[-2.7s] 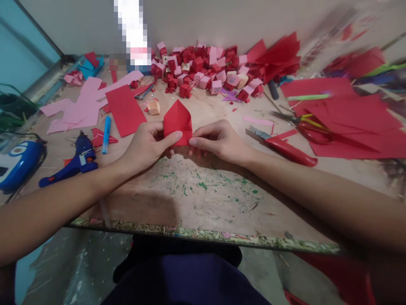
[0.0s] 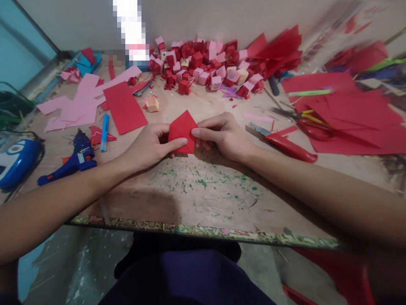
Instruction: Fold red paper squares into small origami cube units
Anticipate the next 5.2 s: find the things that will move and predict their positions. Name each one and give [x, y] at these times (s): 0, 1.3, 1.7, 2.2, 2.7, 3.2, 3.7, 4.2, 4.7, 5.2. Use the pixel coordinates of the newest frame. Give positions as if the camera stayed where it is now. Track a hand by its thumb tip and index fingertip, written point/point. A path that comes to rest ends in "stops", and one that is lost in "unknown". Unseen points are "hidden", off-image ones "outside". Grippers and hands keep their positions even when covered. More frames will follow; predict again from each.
folded red origami paper: [183, 132] [183, 133] [185, 135] [184, 137] [182, 144] [181, 147] [181, 145] [180, 134] [179, 138] [183, 135]
left hand: [190, 141]/[182, 147] [182, 128]/[181, 138] [181, 128]/[183, 130] [179, 129]/[180, 123] [178, 129]/[184, 128] [185, 131]/[183, 138] [185, 128]/[183, 134] [188, 142]/[182, 145] [189, 150]/[184, 145] [187, 136]/[181, 143]
right hand: [188, 132]/[204, 147] [186, 132]/[196, 145] [188, 131]/[190, 139] [190, 130]/[184, 129] [183, 133]/[189, 143] [183, 138]/[184, 143] [184, 129]/[189, 141] [187, 125]/[188, 135] [186, 137]/[187, 141] [187, 132]/[190, 138]

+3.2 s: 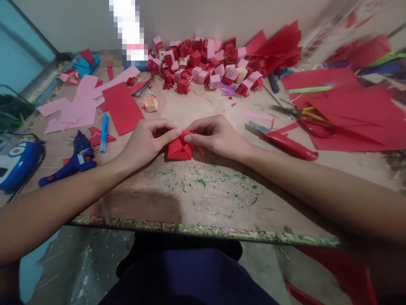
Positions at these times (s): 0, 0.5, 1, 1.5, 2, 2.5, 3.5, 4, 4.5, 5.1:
folded red origami paper: [180, 147] [180, 144] [179, 133] [178, 138] [182, 135] [183, 136] [181, 137] stops
left hand: [184, 130]/[182, 137] [184, 128]/[181, 134] [187, 142]/[181, 144] [188, 149]/[184, 144] [186, 135]/[180, 142] [182, 138]/[180, 139] [189, 145]/[183, 134] [189, 148]/[182, 143] [187, 138]/[181, 145] [183, 138]/[182, 144]
right hand: [181, 138]/[183, 142] [183, 129]/[188, 140] [185, 124]/[187, 134] [184, 137]/[186, 140] [186, 131]/[188, 137] [185, 133]/[189, 139] [185, 137]/[189, 145] [184, 137]/[191, 143] [184, 135]/[189, 142] [181, 139]/[188, 141]

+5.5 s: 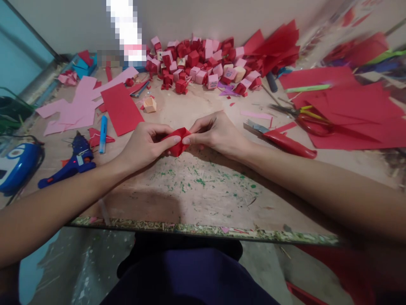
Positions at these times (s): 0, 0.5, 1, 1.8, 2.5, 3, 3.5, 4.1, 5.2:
folded red origami paper: [178, 141] [178, 141] [178, 141] [181, 143] [175, 135] [174, 131] [174, 131] [176, 135] [178, 142]
left hand: [182, 139]/[181, 145] [182, 137]/[181, 144] [185, 140]/[181, 147] [182, 145]/[180, 150] [180, 135]/[175, 141] [180, 132]/[178, 132] [181, 132]/[181, 131] [182, 134]/[182, 135] [181, 130]/[178, 130]
right hand: [180, 140]/[187, 142] [179, 141]/[186, 140] [178, 139]/[186, 139] [182, 134]/[184, 136] [180, 131]/[189, 142] [184, 129]/[183, 132] [185, 127]/[183, 135] [184, 129]/[184, 135] [183, 135]/[188, 144]

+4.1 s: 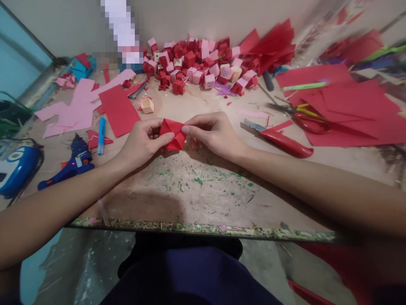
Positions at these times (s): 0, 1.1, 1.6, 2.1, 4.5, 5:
left hand: [178, 134]/[179, 135] [177, 130]/[175, 130] [184, 141]/[185, 116] [153, 118]/[161, 129] unknown
right hand: [180, 129]/[181, 135] [179, 135]/[185, 144] [180, 133]/[186, 144] [199, 121]/[200, 132] [254, 184]/[239, 191] [290, 90]/[279, 90]

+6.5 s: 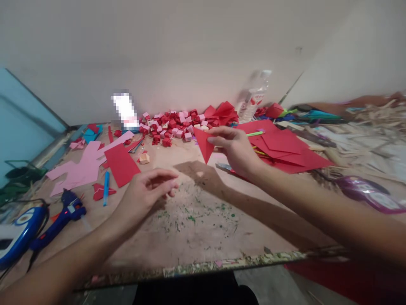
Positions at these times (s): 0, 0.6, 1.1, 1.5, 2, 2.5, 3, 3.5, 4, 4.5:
red paper square with diagonal fold: [204, 142] [165, 173] [164, 172] [165, 178] [157, 170] [172, 165] [170, 169] [163, 166] [171, 177] [171, 177]
left hand: [177, 181]/[177, 180] [170, 181]/[165, 164] [164, 177]/[155, 172] [165, 173]/[160, 181] [153, 169]/[152, 171] [166, 181]/[166, 174] [169, 181]/[164, 167] [166, 174]/[163, 166] [166, 177]/[162, 172] [162, 189]/[172, 187]
right hand: [207, 140]/[208, 135] [173, 177]/[169, 179] [170, 175]/[169, 172] [167, 181]/[174, 187] [169, 170]/[178, 184] [171, 170]/[174, 180] [168, 179]/[175, 185] [169, 174]/[171, 182] [170, 175]/[170, 178] [169, 178]/[169, 179]

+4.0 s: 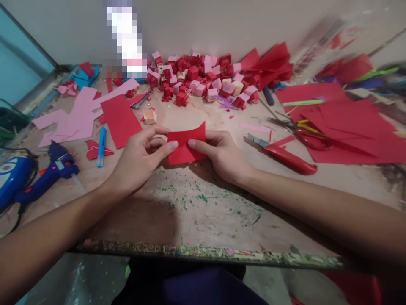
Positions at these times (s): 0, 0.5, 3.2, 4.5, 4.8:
red paper square with diagonal fold: [187, 145] [186, 144] [190, 148] [191, 146] [203, 136]
left hand: [180, 143]/[175, 136] [172, 159]/[187, 158] [200, 180]/[202, 162] [189, 152]/[177, 143] [204, 136]/[194, 138]
right hand: [185, 142]/[183, 145] [183, 146]/[182, 147] [189, 142]/[189, 153] [186, 146]/[186, 134] [197, 131]/[197, 124]

